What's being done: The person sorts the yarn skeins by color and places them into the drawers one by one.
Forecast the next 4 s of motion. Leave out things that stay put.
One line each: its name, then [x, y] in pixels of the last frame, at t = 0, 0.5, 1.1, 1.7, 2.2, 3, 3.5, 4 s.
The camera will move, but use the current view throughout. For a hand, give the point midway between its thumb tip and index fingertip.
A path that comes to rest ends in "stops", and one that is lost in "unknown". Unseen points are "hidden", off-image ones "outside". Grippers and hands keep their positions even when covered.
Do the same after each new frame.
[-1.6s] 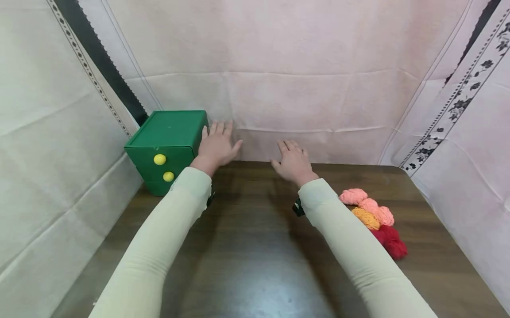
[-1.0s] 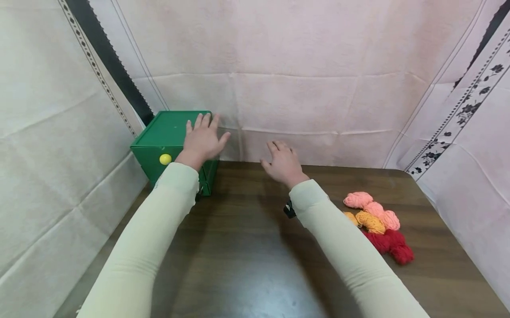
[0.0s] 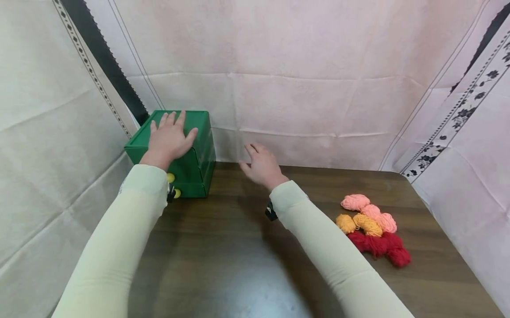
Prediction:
green plastic three-drawer cabinet: [175, 153] [175, 153] [175, 153] [175, 153] [173, 151] [173, 150] [177, 152] [188, 154]
green drawer with yellow knob: [177, 158] [177, 158] [177, 158] [177, 158] [159, 154] [160, 151] [167, 154] [184, 158]
left hand: [189, 118] [171, 121] [154, 126] [141, 130] [130, 130] [129, 138] [133, 139] [144, 140]
right hand: [241, 153] [230, 154] [216, 156] [206, 155] [198, 151] [195, 149] [201, 150] [212, 151]

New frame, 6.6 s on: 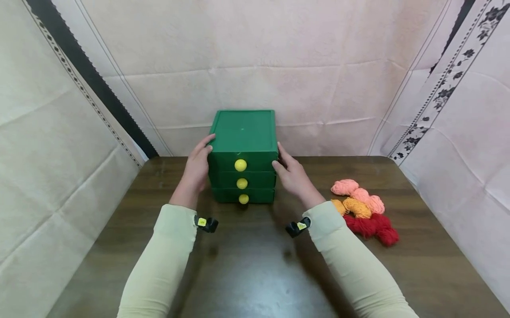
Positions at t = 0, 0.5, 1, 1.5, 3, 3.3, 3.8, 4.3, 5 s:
green plastic three-drawer cabinet: [243, 155] [258, 156] [268, 156] [274, 155] [277, 153] stops
green drawer with yellow knob: [241, 162] [257, 163] [268, 161] [275, 160] [278, 157] stops
left hand: [210, 140] [225, 141] [236, 140] [243, 139] [247, 135] [248, 134] [247, 129] [249, 130] [251, 131]
right hand: [273, 150] [288, 149] [299, 149] [305, 148] [309, 148] [310, 149] [304, 153] [276, 159] [272, 160]

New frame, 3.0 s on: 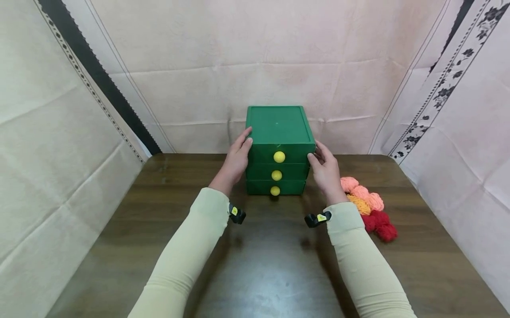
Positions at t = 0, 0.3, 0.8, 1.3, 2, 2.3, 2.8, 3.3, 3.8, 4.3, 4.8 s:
green drawer with yellow knob: [279, 154] [279, 153] [280, 154] [279, 154] [279, 154] [279, 155] [279, 158] [279, 160] [280, 163] stops
right hand: [309, 145] [310, 146] [305, 149] [277, 155] [273, 156] [273, 157] [273, 161] [273, 165] [273, 170] [274, 173] [274, 176]

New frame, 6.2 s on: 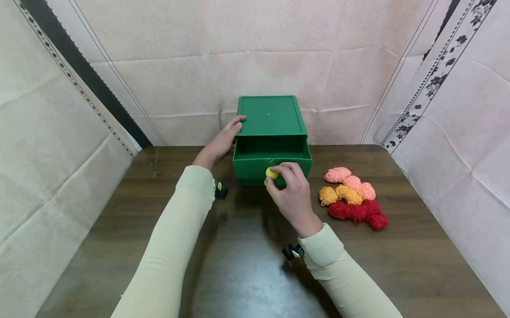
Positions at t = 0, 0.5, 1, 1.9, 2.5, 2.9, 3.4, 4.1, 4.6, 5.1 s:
small orange yarn skein: [328, 195] [328, 195] [328, 195] [328, 195] [328, 195] [328, 195] [328, 195] [322, 190] [321, 190] [319, 186]
right hand: [267, 174] [270, 175] [278, 181] [288, 192] [295, 193] [303, 192] [312, 191] [316, 193] [317, 194] [317, 189]

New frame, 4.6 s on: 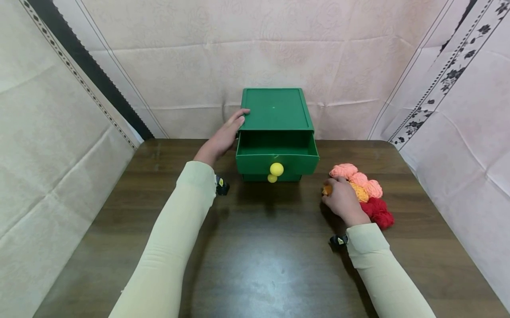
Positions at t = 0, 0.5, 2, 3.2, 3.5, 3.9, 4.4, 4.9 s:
small orange yarn skein: [328, 189] [328, 185] [332, 163] [330, 141] [325, 138] [315, 136] [307, 137] [275, 152]
right hand: [322, 191] [322, 186] [326, 160] [325, 139] [319, 137] [310, 136] [302, 137] [300, 139]

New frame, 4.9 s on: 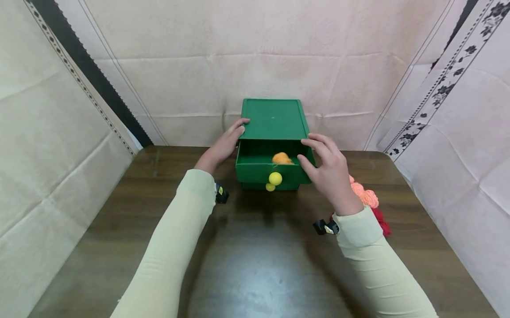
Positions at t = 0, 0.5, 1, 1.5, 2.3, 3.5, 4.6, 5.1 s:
right hand: [299, 148] [308, 149] [320, 151] [325, 155] [334, 165] [339, 188] [341, 198] [341, 196]

